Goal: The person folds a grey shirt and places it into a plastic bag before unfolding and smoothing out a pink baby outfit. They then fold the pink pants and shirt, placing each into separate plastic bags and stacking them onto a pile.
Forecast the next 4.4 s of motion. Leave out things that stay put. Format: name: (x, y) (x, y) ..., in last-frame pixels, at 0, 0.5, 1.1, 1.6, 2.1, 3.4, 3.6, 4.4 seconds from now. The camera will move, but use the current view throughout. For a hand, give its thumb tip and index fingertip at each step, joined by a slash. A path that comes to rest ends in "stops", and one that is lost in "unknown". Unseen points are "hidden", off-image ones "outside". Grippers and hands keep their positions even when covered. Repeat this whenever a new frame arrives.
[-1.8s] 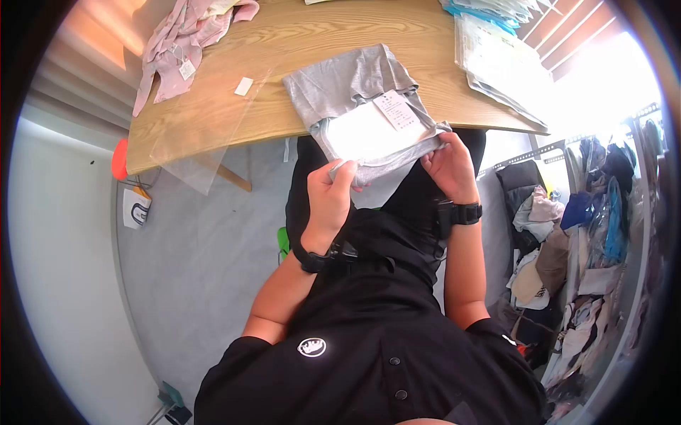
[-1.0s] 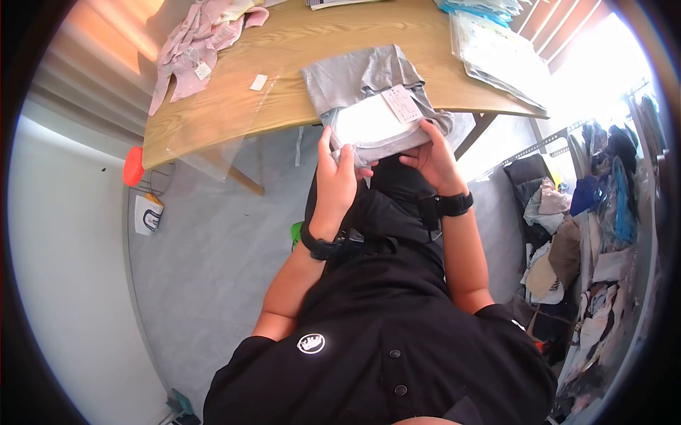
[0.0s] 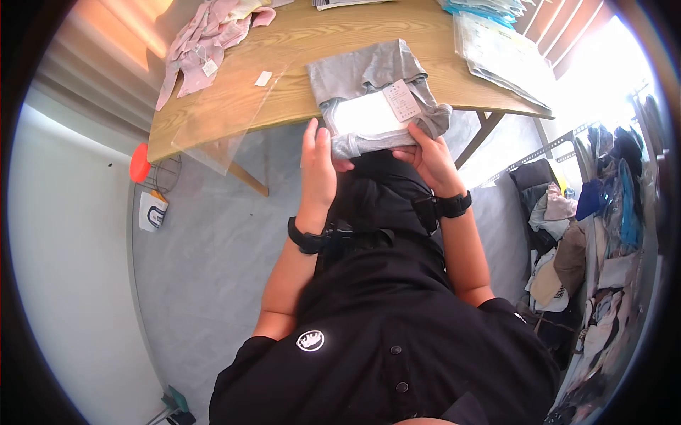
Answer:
folded grey shirt: (375, 99) (379, 104) (386, 98) (417, 78) (421, 82) (424, 71) (427, 72) (430, 72)
clear plastic bag: (232, 108) (232, 108) (238, 107) (245, 120) (260, 114) (326, 99) (349, 114) (356, 99)
left hand: (318, 128)/(320, 118) (349, 136)/(338, 122) (284, 104)/(269, 103) (305, 88)/(285, 79) (329, 119)/(319, 100) (297, 108)/(306, 102) (354, 144)/(360, 150) (346, 107)/(344, 90)
right hand: (412, 123)/(401, 119) (396, 133)/(380, 135) (405, 131)/(394, 126) (441, 122)/(435, 111) (448, 120)/(441, 110) (462, 114)/(455, 110) (463, 115)/(456, 109) (470, 115)/(464, 112)

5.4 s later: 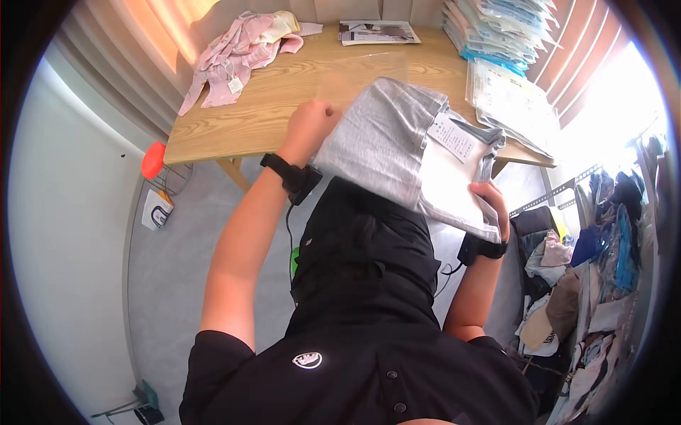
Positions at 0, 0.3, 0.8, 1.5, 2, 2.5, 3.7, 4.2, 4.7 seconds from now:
folded grey shirt: (410, 151) (397, 179) (403, 166) (414, 152) (419, 146) (419, 146) (392, 177) (401, 156) (410, 151)
clear plastic bag: (360, 76) (360, 80) (323, 87) (318, 94) (334, 86) (300, 101) (348, 79) (354, 90) (363, 97)
left hand: (339, 114)/(330, 120) (335, 108)/(326, 116) (345, 112)/(334, 117) (335, 130)/(336, 127) (298, 88)/(301, 91) (320, 105)/(323, 109) (335, 82)/(332, 80) (346, 118)/(347, 107) (326, 114)/(328, 106)
right hand: (473, 185)/(470, 183) (466, 196)/(453, 185) (464, 185)/(457, 179) (466, 177)/(460, 168) (482, 177)/(477, 166) (485, 179)/(475, 178) (464, 185)/(454, 172) (462, 174)/(454, 163) (465, 169)/(458, 157)

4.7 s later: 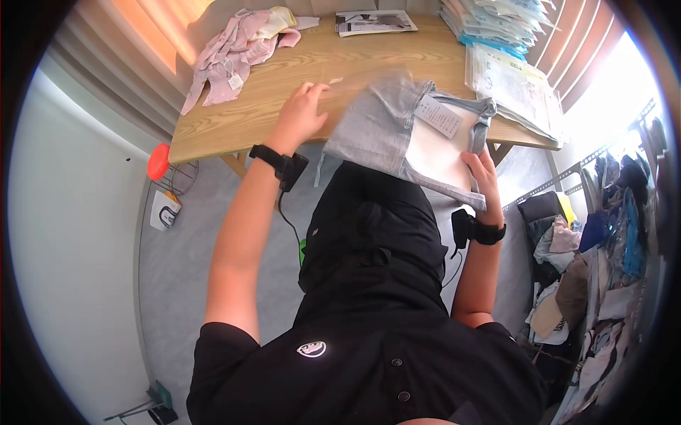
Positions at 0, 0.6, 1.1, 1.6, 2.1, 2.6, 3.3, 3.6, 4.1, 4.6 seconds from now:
folded grey shirt: (410, 136) (420, 120) (426, 119) (425, 118) (426, 113) (412, 125) (398, 128) (380, 121) (380, 140) (398, 137)
clear plastic bag: (360, 85) (351, 82) (341, 80) (339, 81) (345, 79) (344, 88) (339, 98) (344, 109) (385, 149) (400, 142)
left hand: (324, 104)/(326, 96) (334, 103)/(335, 100) (346, 109)/(351, 103) (341, 106)/(346, 100) (340, 106)/(345, 101) (358, 116)/(363, 108) (372, 124)/(379, 112) (397, 148)/(406, 136) (436, 225)/(459, 214) (374, 139)/(396, 117)
right hand: (466, 152)/(458, 140) (469, 149)/(464, 142) (466, 152)/(463, 144) (465, 151)/(463, 146) (456, 153)/(452, 155) (438, 156)/(434, 150) (420, 159)/(411, 154) (416, 159)/(407, 152) (403, 187)/(402, 167) (443, 150)/(430, 141)

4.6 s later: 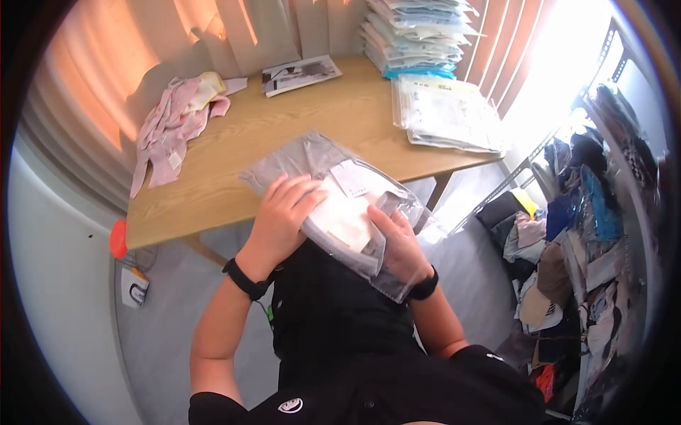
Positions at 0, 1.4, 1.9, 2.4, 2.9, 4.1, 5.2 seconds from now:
folded grey shirt: (332, 202) outside outside stops
clear plastic bag: (335, 207) outside stops
pink patterned baby pants: (160, 138) (160, 138) (160, 138) (160, 138) (160, 138) (171, 107) (265, 126)
left hand: (307, 213)/(323, 189) (294, 107)/(304, 108) (294, 108)/(304, 109) unknown
right hand: (376, 209)/(363, 202) outside outside outside (392, 123)/(386, 101) (366, 159)/(361, 149) (307, 132)/(309, 110)

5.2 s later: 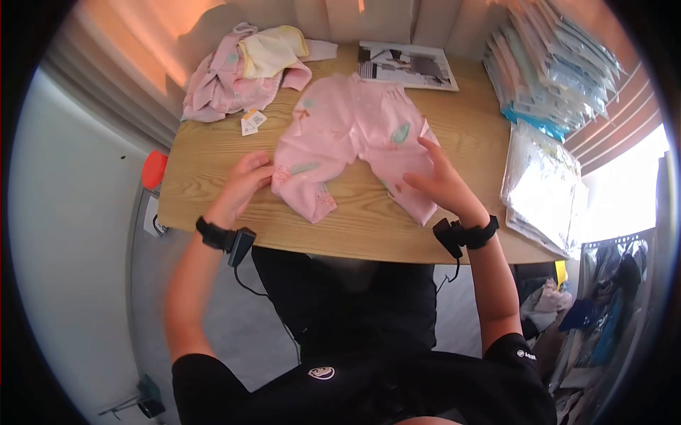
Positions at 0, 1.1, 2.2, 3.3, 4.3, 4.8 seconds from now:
pink patterned baby pants: (354, 133) (372, 167) (373, 174) (338, 193) (318, 211) (308, 232)
left hand: (271, 165)/(266, 150) (285, 217)/(280, 214) (345, 174)/(336, 144) (280, 258)/(271, 233) (332, 245)/(317, 229) (335, 263)/(320, 238)
right hand: (410, 178)/(418, 141) (457, 208)/(448, 197) (424, 213)/(429, 185) (347, 263)/(335, 257) (367, 227)/(364, 200) (346, 253)/(351, 240)

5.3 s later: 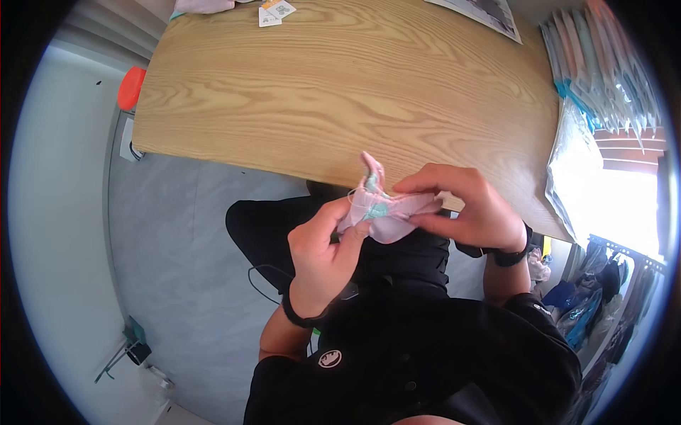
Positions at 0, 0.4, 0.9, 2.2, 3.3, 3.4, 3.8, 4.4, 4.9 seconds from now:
pink patterned baby pants: (383, 207) (388, 198) (399, 197) (400, 197) (348, 133) (363, 140) (371, 139) (367, 124) (361, 128)
left hand: (368, 218)/(360, 196) (403, 226)/(379, 172) (394, 226)/(385, 212) (394, 216)/(383, 201) (205, 68)/(206, 63) (226, 80)/(224, 75) (231, 96)/(231, 89) (227, 98)/(222, 93) (230, 97)/(222, 88)
right hand: (419, 225)/(400, 192) (420, 217)/(414, 199) (425, 201)/(421, 184) (417, 187)/(418, 168) (453, 182)/(431, 166) (469, 158)/(450, 141) (484, 149)/(480, 131) (491, 139)/(492, 116) (475, 188)/(481, 159)

